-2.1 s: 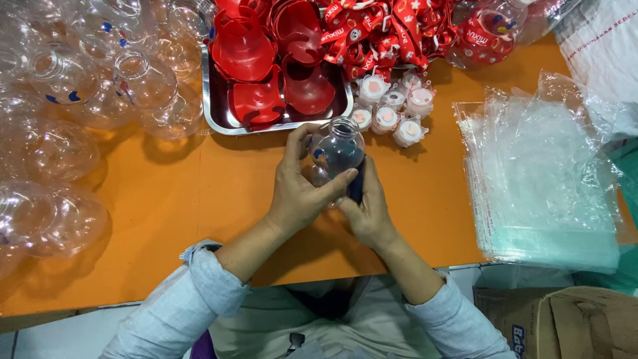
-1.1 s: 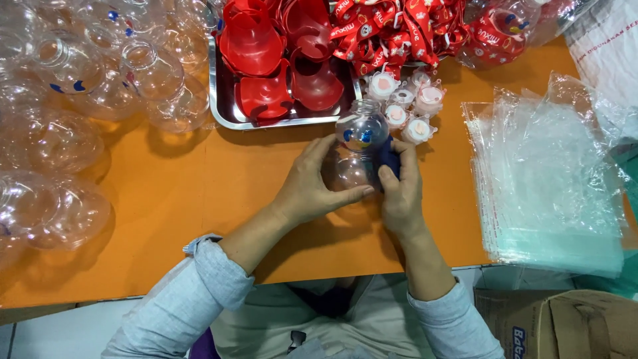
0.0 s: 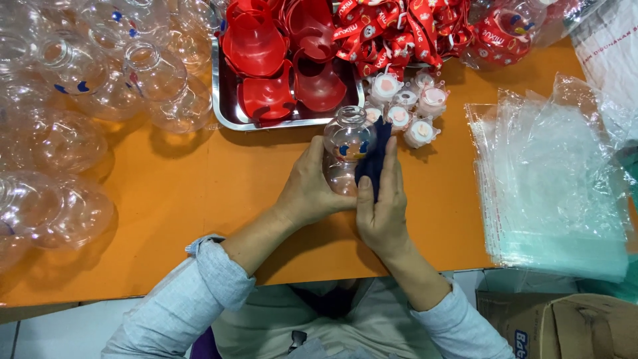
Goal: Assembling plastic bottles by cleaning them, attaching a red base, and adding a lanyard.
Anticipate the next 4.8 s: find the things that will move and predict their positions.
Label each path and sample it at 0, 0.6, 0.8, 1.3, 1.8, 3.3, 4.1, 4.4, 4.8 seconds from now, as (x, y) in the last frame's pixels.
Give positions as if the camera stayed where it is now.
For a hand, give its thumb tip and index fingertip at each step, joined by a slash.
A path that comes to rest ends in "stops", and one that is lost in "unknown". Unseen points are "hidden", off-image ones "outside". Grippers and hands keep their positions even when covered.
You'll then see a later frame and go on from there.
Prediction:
clear snowman-shaped plastic bottle: (348, 152) (334, 184) (344, 187) (363, 180) (341, 161) (345, 157) (325, 137) (339, 148) (356, 164)
dark blue cloth: (373, 160) (353, 136) (356, 130) (376, 147) (363, 148) (373, 151) (354, 150) (372, 155) (384, 177)
left hand: (368, 199)/(338, 154) (359, 197)/(339, 160) (367, 202)/(348, 167) (363, 216)/(351, 159) (359, 207)/(340, 158) (363, 206)/(342, 159) (363, 180)/(328, 136) (362, 194)/(334, 144) (364, 216)/(351, 151)
right hand: (368, 179)/(390, 140) (339, 185)/(326, 155) (336, 173)/(331, 153) (382, 125)/(374, 132) (359, 162)/(375, 120) (339, 174)/(350, 133) (349, 208)/(350, 153) (367, 167)/(369, 155) (374, 162)/(365, 143)

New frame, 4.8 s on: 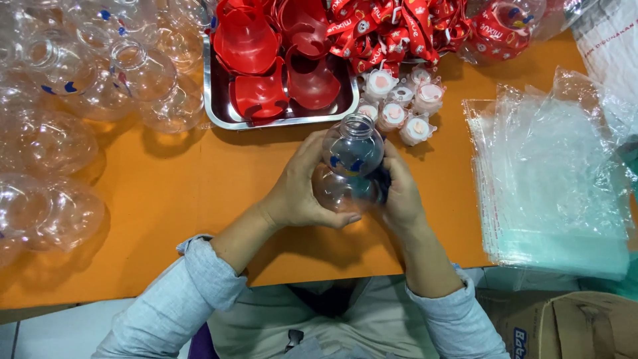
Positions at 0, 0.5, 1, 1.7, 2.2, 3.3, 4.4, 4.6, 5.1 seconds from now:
clear snowman-shaped plastic bottle: (351, 165) (342, 150) (333, 146) (338, 151) (347, 165) (342, 151) (340, 147) stops
dark blue cloth: (380, 177) (367, 165) (359, 169) (370, 169) (381, 153) (382, 151) (386, 147) (384, 153) (362, 166)
left hand: (359, 218)/(346, 151) (358, 197)/(331, 153) (352, 184)/(325, 142) (359, 203)/(338, 152) (349, 217)/(342, 131) (360, 190)/(327, 113) (368, 196)/(343, 138) (365, 194)/(332, 127) (359, 193)/(331, 132)
right hand: (370, 163)/(360, 143) (341, 168)/(344, 140) (340, 169)/(357, 161) (371, 183)/(360, 159) (387, 156)/(364, 157) (382, 138)/(355, 142) (383, 159)/(371, 140) (378, 164)/(375, 138) (372, 183)/(355, 155)

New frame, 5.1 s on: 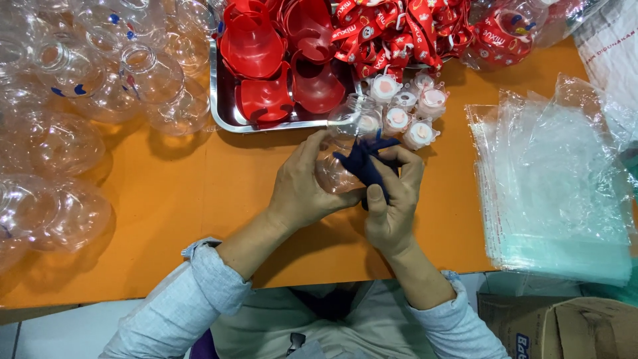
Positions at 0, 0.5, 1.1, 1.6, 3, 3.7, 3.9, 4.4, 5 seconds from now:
clear snowman-shaped plastic bottle: (343, 148) (344, 135) (347, 148) (354, 122) (351, 144) (347, 177) (333, 179) (315, 183) (315, 184)
dark blue cloth: (367, 168) (356, 165) (376, 164) (350, 170) (375, 187) (380, 155) (363, 168) (358, 168) (365, 163)
left hand: (363, 195)/(335, 134) (363, 191)/(336, 133) (366, 192)/(331, 130) (352, 183)/(332, 131) (362, 193)/(334, 123) (351, 223)/(347, 151) (340, 218)/(333, 124) (315, 186)/(313, 134) (281, 128)/(267, 102)
right hand: (377, 185)/(360, 157) (358, 188)/(354, 177) (379, 164)/(371, 156) (352, 193)/(347, 180) (370, 162)/(348, 167) (371, 184)/(361, 166) (361, 186)/(349, 179) (364, 179)/(351, 187) (371, 171)/(360, 186)

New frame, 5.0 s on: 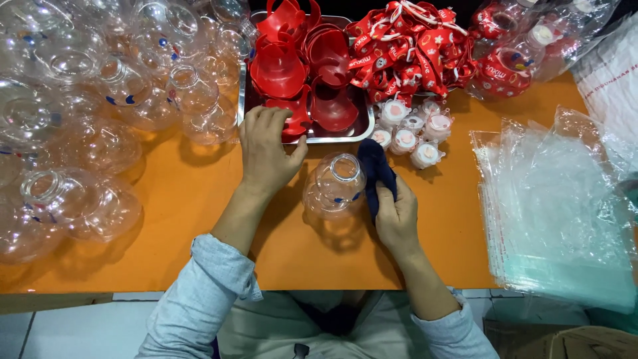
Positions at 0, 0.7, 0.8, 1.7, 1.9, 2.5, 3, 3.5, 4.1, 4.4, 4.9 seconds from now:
dark blue cloth: (377, 175) (375, 175) (373, 173) (429, 143) (402, 132) (460, 125) (394, 174) (392, 165) (385, 140) (392, 154) (390, 171)
red plastic bottle base: (287, 114) (296, 97) (294, 95) (338, 81) (362, 95) (424, 130) (403, 139) (389, 161) (394, 156) (387, 167) (389, 160)
left hand: (301, 140)/(291, 116) (319, 114)/(308, 117) (317, 112)/(312, 118) (295, 55)/(317, 67) (404, 128)/(413, 133) (421, 138)/(390, 110) (390, 133)/(397, 125) (382, 138)/(399, 122) (378, 154)/(395, 147) (379, 141)/(403, 134) (379, 140)/(408, 137)
right hand: (383, 183)/(372, 196) (381, 180)/(374, 196) (376, 181)/(369, 194) (440, 172)/(427, 146) (434, 141)/(442, 107) (484, 124)/(442, 135) (387, 160)/(382, 156) (393, 152)/(395, 147) (391, 161)/(399, 145) (391, 164)/(392, 153) (387, 181)/(379, 169)

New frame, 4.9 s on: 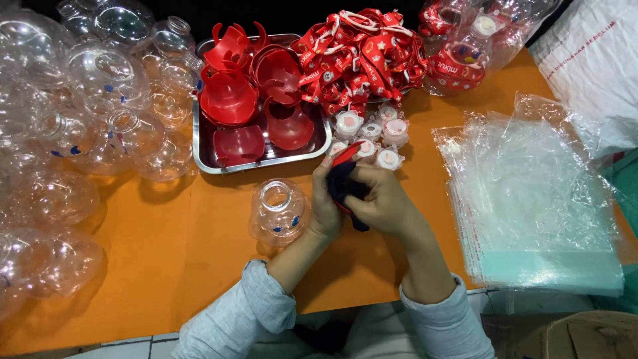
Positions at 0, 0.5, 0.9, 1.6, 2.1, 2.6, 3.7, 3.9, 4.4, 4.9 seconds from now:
dark blue cloth: (345, 186) (363, 161) (371, 163) (380, 169) (367, 170) (375, 186) (413, 149) (424, 150) (333, 157) (366, 162)
red plastic bottle base: (343, 175) (336, 174) (342, 168) (358, 192) (356, 188) (352, 175) (362, 165) (364, 164) (355, 173) (345, 182)
left hand: (328, 157)/(358, 150) (341, 170)/(337, 142) (350, 177)/(336, 137) (338, 175)/(374, 168) (334, 169)/(358, 184) (327, 168)/(358, 159) (370, 173)/(382, 176) (374, 182)/(383, 183) (344, 182)/(370, 161) (365, 195)/(368, 195)
right hand: (344, 197)/(333, 187) (360, 157)/(358, 154) (373, 155)/(363, 152) (372, 161)/(377, 148) (345, 176)/(357, 169) (339, 205)/(350, 198) (410, 152)/(407, 142) (426, 153)/(443, 152) (333, 185)/(326, 161) (379, 159)/(369, 172)

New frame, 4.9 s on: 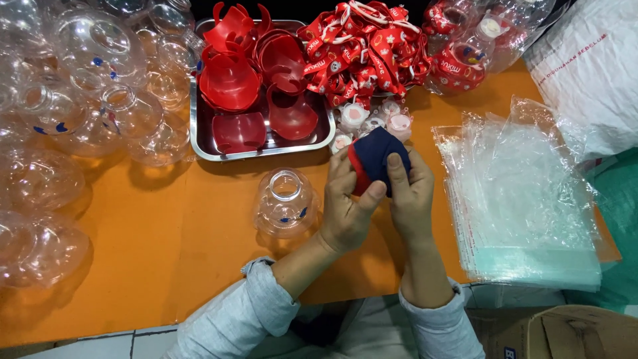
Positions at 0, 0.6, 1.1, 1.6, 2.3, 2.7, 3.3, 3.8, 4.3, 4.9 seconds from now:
dark blue cloth: (380, 155) (405, 156) (380, 173) (423, 162) (367, 182) (364, 187) (379, 186) (373, 207) (412, 173) (419, 165)
red plastic bottle base: (360, 174) (390, 189) (376, 196) (397, 195) (377, 192) (366, 196) (360, 198) (353, 181) (378, 179) (384, 176)
left hand: (382, 186)/(380, 188) (374, 174)/(379, 202) (401, 209)/(378, 201) (402, 213)/(379, 211) (359, 155)/(363, 173) (342, 148)/(387, 153) (345, 155)/(382, 148) (347, 148)/(381, 161) (361, 156)/(370, 169) (380, 158)/(396, 174)
right hand: (394, 152)/(382, 165) (425, 139)/(398, 147) (381, 168)/(375, 152) (429, 148)/(423, 154) (360, 183)/(370, 176) (352, 191)/(357, 185) (372, 183)/(382, 182) (347, 220)/(343, 197) (387, 175)/(397, 161) (421, 159)/(418, 143)

